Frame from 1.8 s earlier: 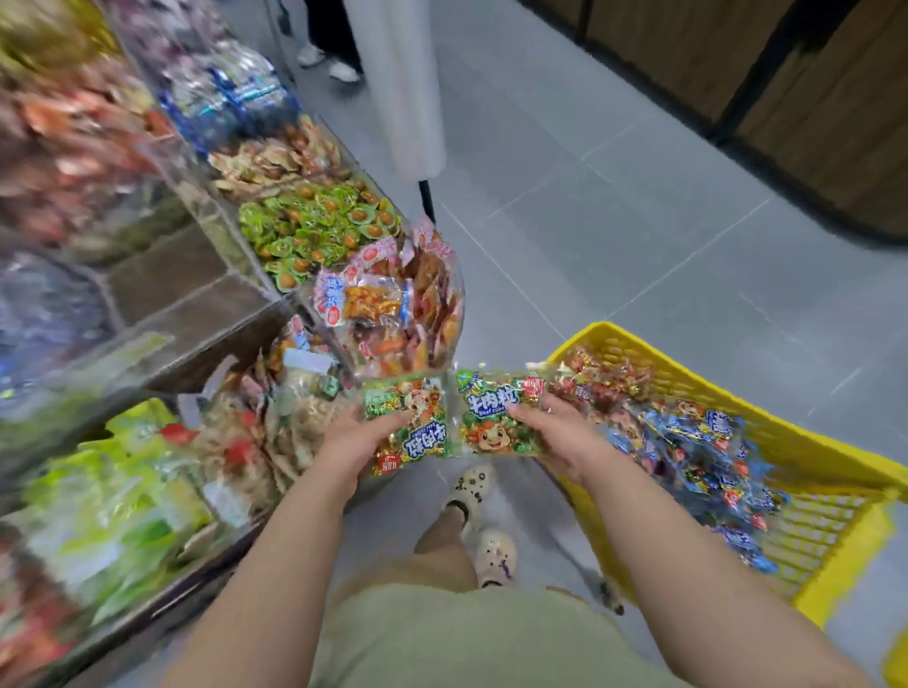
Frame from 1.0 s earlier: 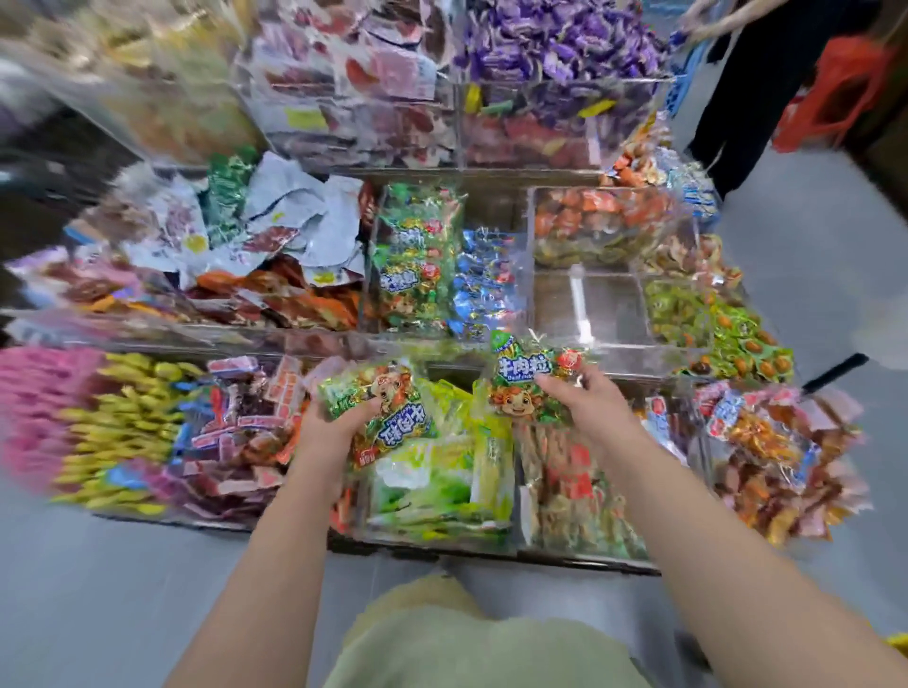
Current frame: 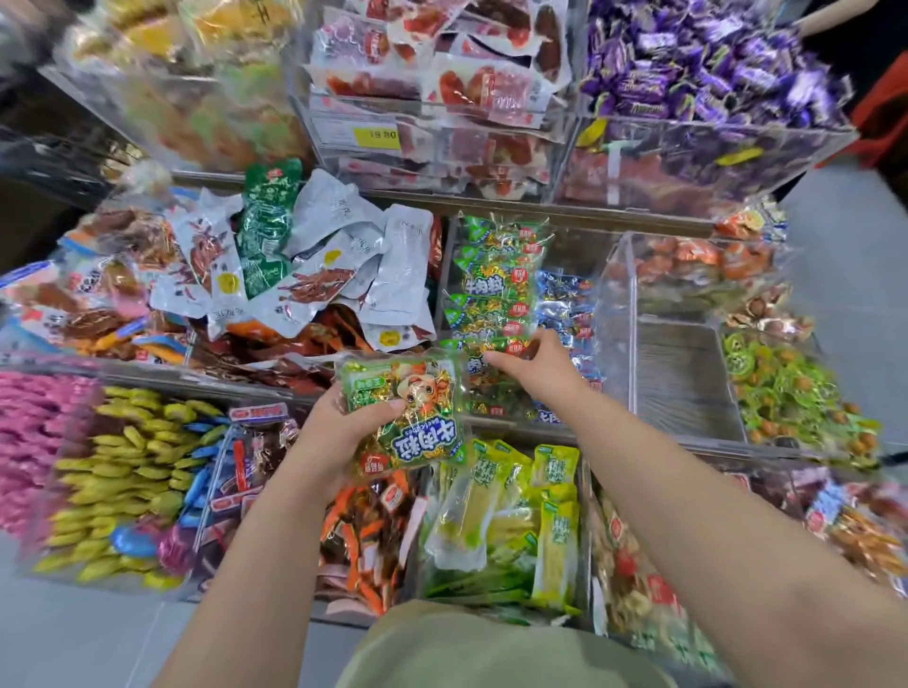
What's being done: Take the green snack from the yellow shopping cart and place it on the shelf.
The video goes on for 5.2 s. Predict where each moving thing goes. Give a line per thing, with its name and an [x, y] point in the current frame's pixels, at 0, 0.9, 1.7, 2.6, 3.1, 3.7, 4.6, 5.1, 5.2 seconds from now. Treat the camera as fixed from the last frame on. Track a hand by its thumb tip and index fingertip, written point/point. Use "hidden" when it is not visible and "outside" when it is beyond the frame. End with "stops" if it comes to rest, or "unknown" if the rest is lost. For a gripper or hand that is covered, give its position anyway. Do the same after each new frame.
green snack packet: [403, 411] [473, 411] [484, 367] hidden hidden hidden hidden hidden hidden
green snack packet: hidden [381, 424] [357, 485] [458, 400] [532, 370] [512, 370] hidden hidden hidden
left hand: [404, 407]/[390, 382] [405, 394]/[379, 397] [338, 461]/[329, 464] [446, 416]/[431, 401] [414, 405]/[418, 392] [489, 400]/[485, 332] [519, 400]/[500, 294] [508, 406]/[516, 295] [508, 404]/[515, 292]
right hand: [483, 350]/[520, 336] [497, 438]/[519, 404] [482, 376]/[499, 341] [522, 360]/[518, 354] [532, 371]/[549, 329] [504, 398]/[543, 344] [529, 283]/[535, 286] [549, 268]/[544, 283] [552, 249]/[549, 266]

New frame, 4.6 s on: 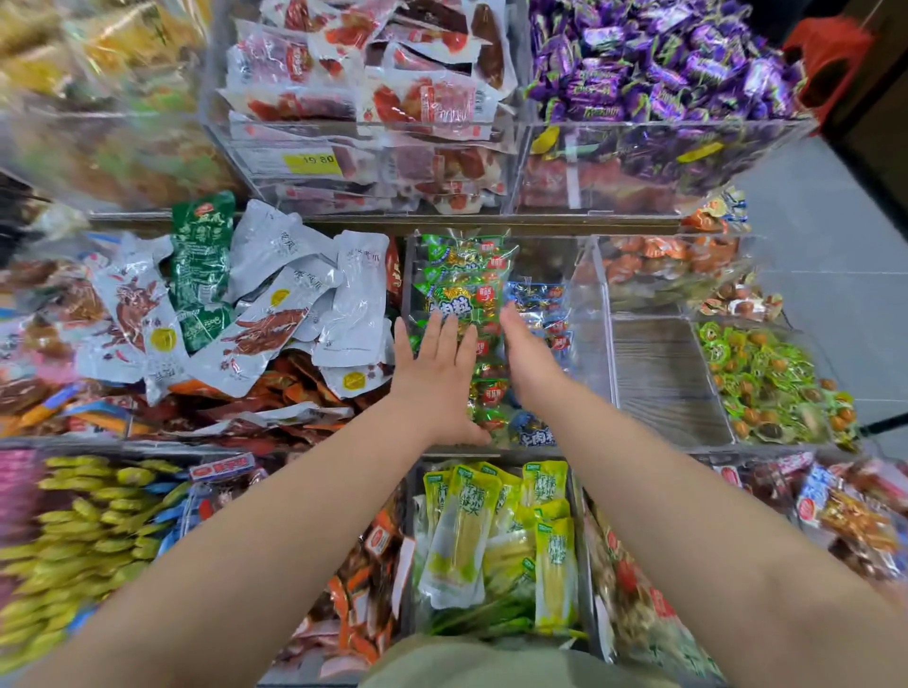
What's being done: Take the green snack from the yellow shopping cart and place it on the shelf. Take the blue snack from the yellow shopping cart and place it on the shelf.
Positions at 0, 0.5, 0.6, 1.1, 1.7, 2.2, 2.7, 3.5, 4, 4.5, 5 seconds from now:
left hand: [499, 430]/[467, 317] [489, 437]/[485, 316] [489, 435]/[483, 312] [487, 437]/[484, 308] [626, 482]/[627, 490] outside outside outside outside outside outside
right hand: [497, 303]/[504, 302] [516, 284]/[513, 297] [518, 262]/[517, 277] [511, 277]/[499, 286] [678, 502]/[679, 511] outside outside outside outside outside outside

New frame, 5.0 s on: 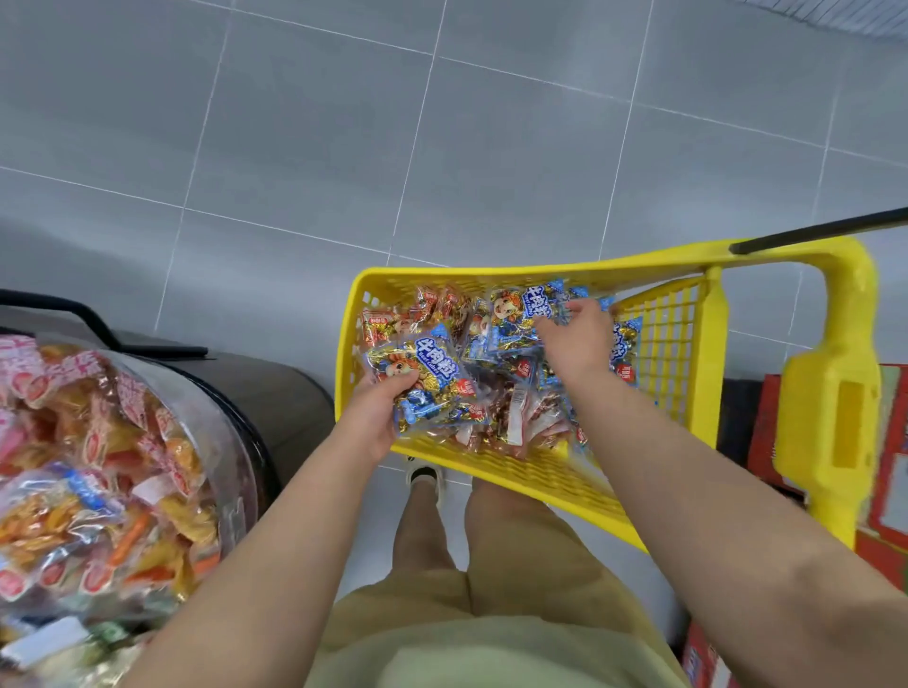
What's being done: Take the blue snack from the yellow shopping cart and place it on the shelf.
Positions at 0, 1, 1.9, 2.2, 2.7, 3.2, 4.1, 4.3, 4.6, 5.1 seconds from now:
blue snack packet: [423, 376] [421, 375] [393, 394] [357, 436] outside outside outside outside outside outside
blue snack packet: [528, 312] [551, 319] [564, 350] [509, 349] [152, 583] outside outside outside outside outside
left hand: [422, 378]/[414, 363] [420, 369]/[405, 361] [392, 390]/[390, 384] [360, 430]/[357, 422] outside outside unknown
right hand: [533, 313]/[565, 306] [534, 311]/[563, 300] [578, 353]/[591, 357] [540, 348]/[538, 341] [180, 559]/[184, 576] outside outside outside outside outside

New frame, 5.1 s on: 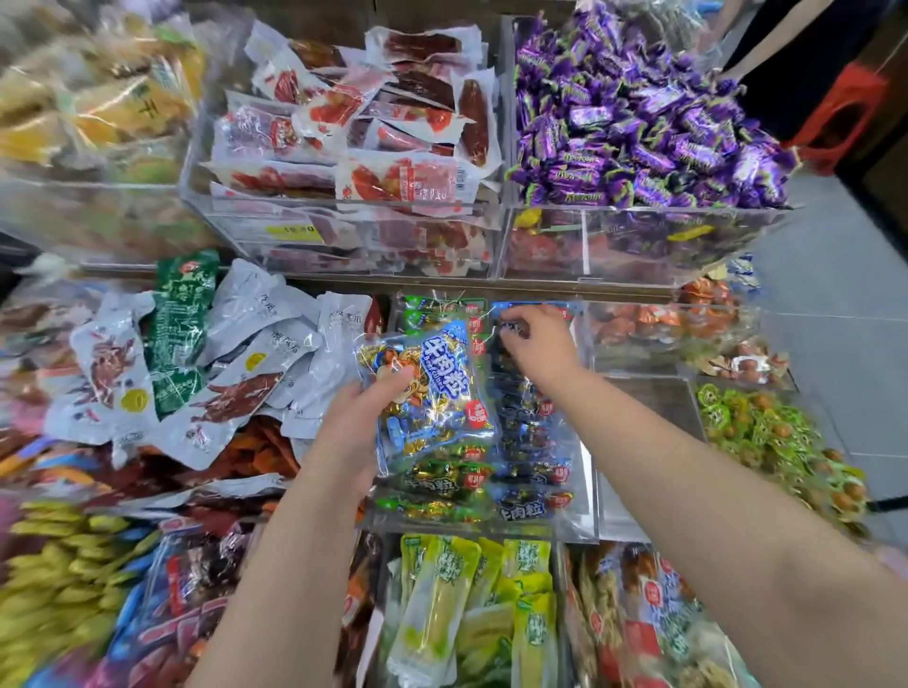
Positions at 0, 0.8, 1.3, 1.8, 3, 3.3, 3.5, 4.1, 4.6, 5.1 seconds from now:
blue snack packet: [426, 394] [423, 402] [435, 398] [441, 395] [525, 357] [521, 355] [527, 358] [531, 368] [532, 427] hidden
left hand: [408, 360]/[382, 360] [397, 369]/[361, 379] [419, 377]/[404, 389] [421, 376]/[425, 378] [487, 361]/[456, 312] [481, 355]/[451, 315] [482, 354]/[456, 314] [474, 340]/[462, 311] [562, 621]/[571, 648] outside
right hand: [500, 331]/[498, 320] [548, 330]/[537, 310] [539, 334]/[506, 299] [540, 364]/[516, 345] [510, 387]/[500, 320] [502, 365]/[505, 305] [501, 366]/[494, 303] [518, 370]/[511, 316] [610, 635]/[602, 619] outside

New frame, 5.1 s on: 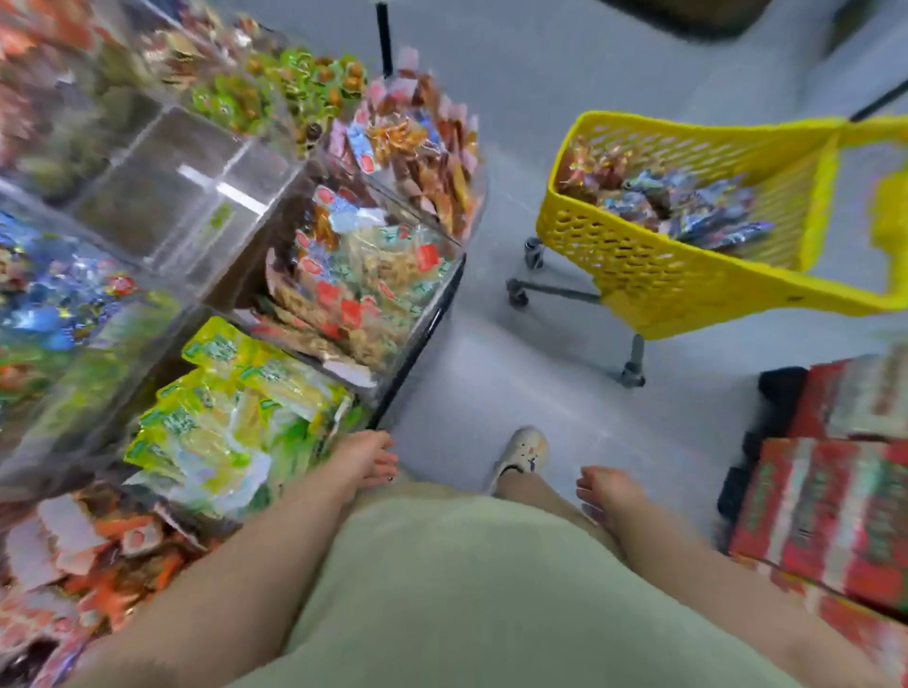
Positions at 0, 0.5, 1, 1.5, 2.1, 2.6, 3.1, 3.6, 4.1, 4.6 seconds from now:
blue snack packet: hidden hidden [621, 207] [621, 207] [627, 204] [636, 180] [594, 190] [617, 174] hidden hidden
blue snack packet: hidden hidden [661, 182] [661, 182] [661, 182] [661, 182] [664, 182] [663, 177] [637, 192] [628, 170]
blue snack packet: hidden hidden hidden [706, 200] [706, 200] [706, 200] [706, 200] [706, 200] [701, 198] [709, 181]
left hand: [387, 440]/[392, 446] [514, 346]/[514, 350] [556, 221]/[560, 226] [561, 161]/[543, 165] [551, 188]/[536, 203] [647, 155]/[639, 165] [610, 169]/[600, 170] [658, 127]/[624, 159] [647, 180]/[632, 182] [643, 155]/[624, 160]
right hand: [578, 478]/[577, 478] [720, 397]/[720, 400] [736, 290]/[737, 287] [685, 201]/[687, 194] [639, 202]/[648, 203] [659, 155]/[660, 161] [665, 183]/[674, 198] [687, 162]/[682, 166] [704, 205]/[732, 205] [714, 181]/[721, 192]

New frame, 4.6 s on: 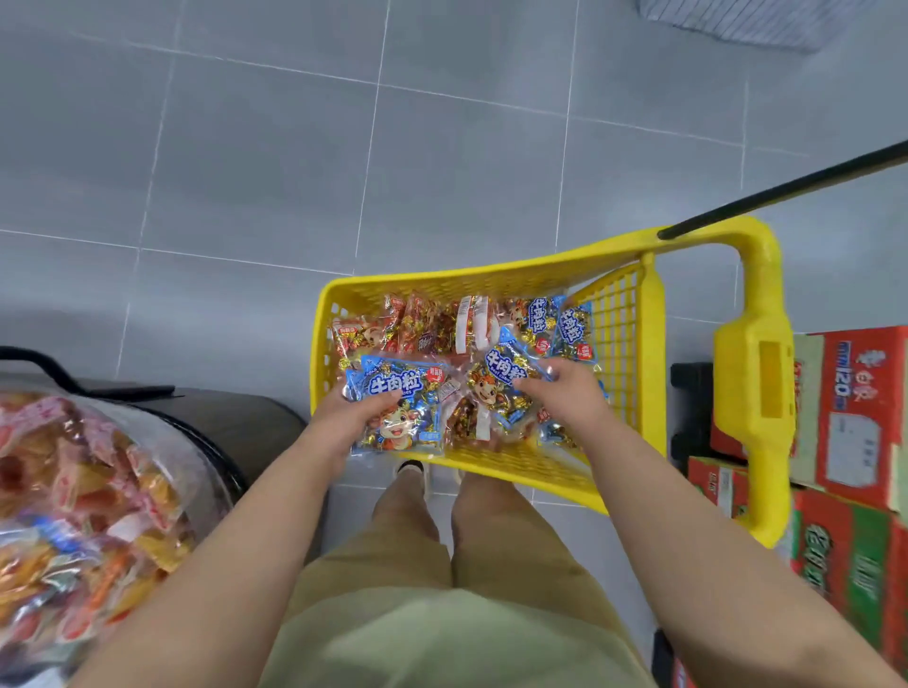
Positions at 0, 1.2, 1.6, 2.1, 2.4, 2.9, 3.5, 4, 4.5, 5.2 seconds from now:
blue snack packet: [397, 403] outside outside outside outside outside outside outside outside hidden
blue snack packet: [508, 376] outside outside outside outside outside hidden hidden hidden hidden
left hand: [402, 397]/[388, 384] outside outside outside outside outside outside outside unknown
right hand: [514, 377]/[533, 364] outside outside outside outside outside outside outside outside unknown

